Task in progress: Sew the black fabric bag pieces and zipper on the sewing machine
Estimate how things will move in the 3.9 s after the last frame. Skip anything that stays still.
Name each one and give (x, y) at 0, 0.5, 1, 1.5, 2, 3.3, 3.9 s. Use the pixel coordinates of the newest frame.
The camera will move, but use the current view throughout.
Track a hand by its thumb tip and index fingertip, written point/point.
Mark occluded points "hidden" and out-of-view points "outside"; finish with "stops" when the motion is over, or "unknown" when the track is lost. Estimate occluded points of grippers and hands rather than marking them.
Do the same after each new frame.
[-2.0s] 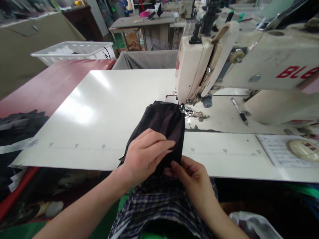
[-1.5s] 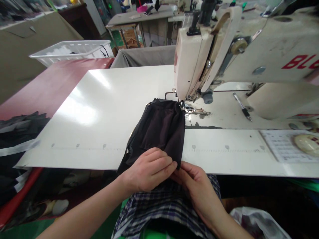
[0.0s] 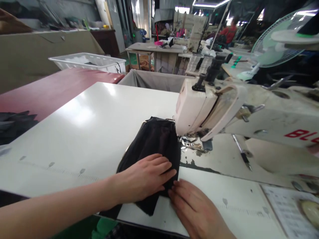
black fabric zipper pouch: (152, 151) (152, 139) (156, 126) (157, 120) (142, 144) (143, 140) (146, 139)
left hand: (167, 187)/(178, 173) (162, 169)/(172, 170) (166, 150)/(176, 151) (167, 137)/(172, 135) (166, 170)/(175, 154) (175, 146)/(174, 148) (175, 143)/(175, 145)
right hand: (180, 202)/(168, 195) (184, 177)/(173, 167) (185, 165)/(175, 151) (186, 165)/(176, 154) (181, 174)/(175, 169) (177, 168)/(175, 150) (180, 165)/(178, 145)

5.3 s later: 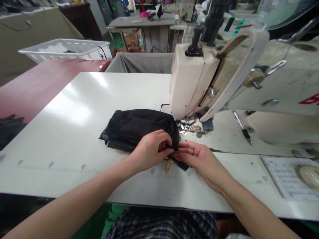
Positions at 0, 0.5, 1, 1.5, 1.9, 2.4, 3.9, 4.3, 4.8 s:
left hand: (172, 150)/(171, 148) (169, 149)/(173, 148) (170, 147)/(174, 147) (177, 151)/(178, 152) (175, 150)/(177, 151) (176, 149)/(176, 151) (172, 144)/(174, 148) (172, 149)/(174, 149) (174, 149)/(175, 152)
right hand: (175, 154)/(173, 144) (172, 151)/(170, 150) (170, 149)/(171, 151) (173, 148)/(173, 150) (182, 152)/(172, 151) (184, 155)/(177, 147) (180, 150)/(176, 140) (183, 154)/(179, 140) (188, 158)/(185, 146)

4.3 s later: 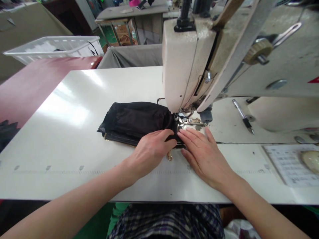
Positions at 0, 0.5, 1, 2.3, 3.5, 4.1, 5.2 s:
black fabric zipper pouch: (138, 123) (137, 124) (137, 125) (136, 122) (137, 123) (137, 120) (138, 107)
left hand: (171, 144)/(173, 144) (173, 144)/(174, 147) (175, 146)/(176, 149) (174, 135)/(177, 140) (172, 137)/(178, 132) (170, 136)/(177, 131) (168, 122)/(174, 122)
right hand: (183, 149)/(178, 135) (188, 152)/(184, 140) (181, 154)/(176, 136) (179, 142)/(176, 128) (183, 138)/(177, 132) (184, 142)/(178, 131) (186, 137)/(181, 124)

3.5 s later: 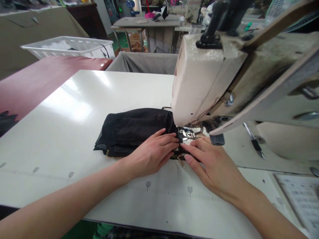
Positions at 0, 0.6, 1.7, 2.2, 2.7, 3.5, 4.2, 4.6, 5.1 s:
black fabric zipper pouch: (138, 131) (139, 128) (142, 115) (138, 117) (109, 149) (145, 168) (141, 167) (62, 149) (49, 183)
left hand: (174, 152)/(181, 147) (172, 150)/(181, 145) (171, 134)/(178, 135) (169, 128)/(171, 125) (148, 166)/(144, 171) (154, 160)/(152, 152) (129, 160)/(133, 168) outside/(82, 120) unknown
right hand: (186, 155)/(180, 147) (187, 160)/(182, 146) (189, 153)/(185, 138) (194, 150)/(188, 139) (185, 175)/(172, 167) (153, 180)/(152, 178) (117, 191)/(144, 183) unknown

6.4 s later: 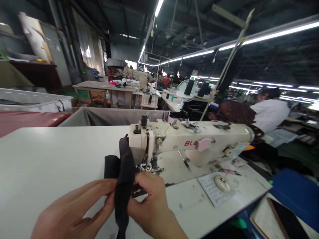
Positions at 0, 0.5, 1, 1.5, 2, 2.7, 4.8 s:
black fabric zipper pouch: (125, 178) (119, 178) (102, 201) (109, 212) (109, 214) (115, 211) (115, 188)
right hand: (127, 191)/(127, 197) (137, 175)/(134, 174) (126, 184)/(127, 175) (129, 192)/(121, 199) (114, 212)/(116, 215) (118, 209)/(118, 213) (142, 206)/(134, 192)

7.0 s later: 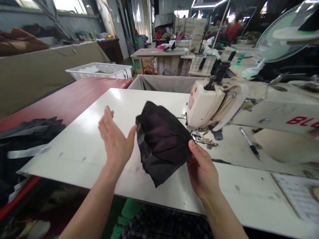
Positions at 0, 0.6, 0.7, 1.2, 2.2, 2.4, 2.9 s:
black fabric zipper pouch: (162, 141) (175, 145) (176, 147) (170, 148) (168, 158) (165, 160) (168, 158)
left hand: (142, 125)/(126, 108) (176, 146)/(184, 140) (172, 144)/(183, 140) (159, 137)/(166, 138) (165, 152)/(165, 144) (148, 135)/(155, 138) (151, 135)/(156, 135)
right hand: (192, 140)/(182, 137) (178, 156)/(177, 156) (179, 154)/(176, 152) (184, 150)/(182, 150) (185, 136)/(178, 144) (197, 150)/(189, 139) (195, 147)/(188, 147)

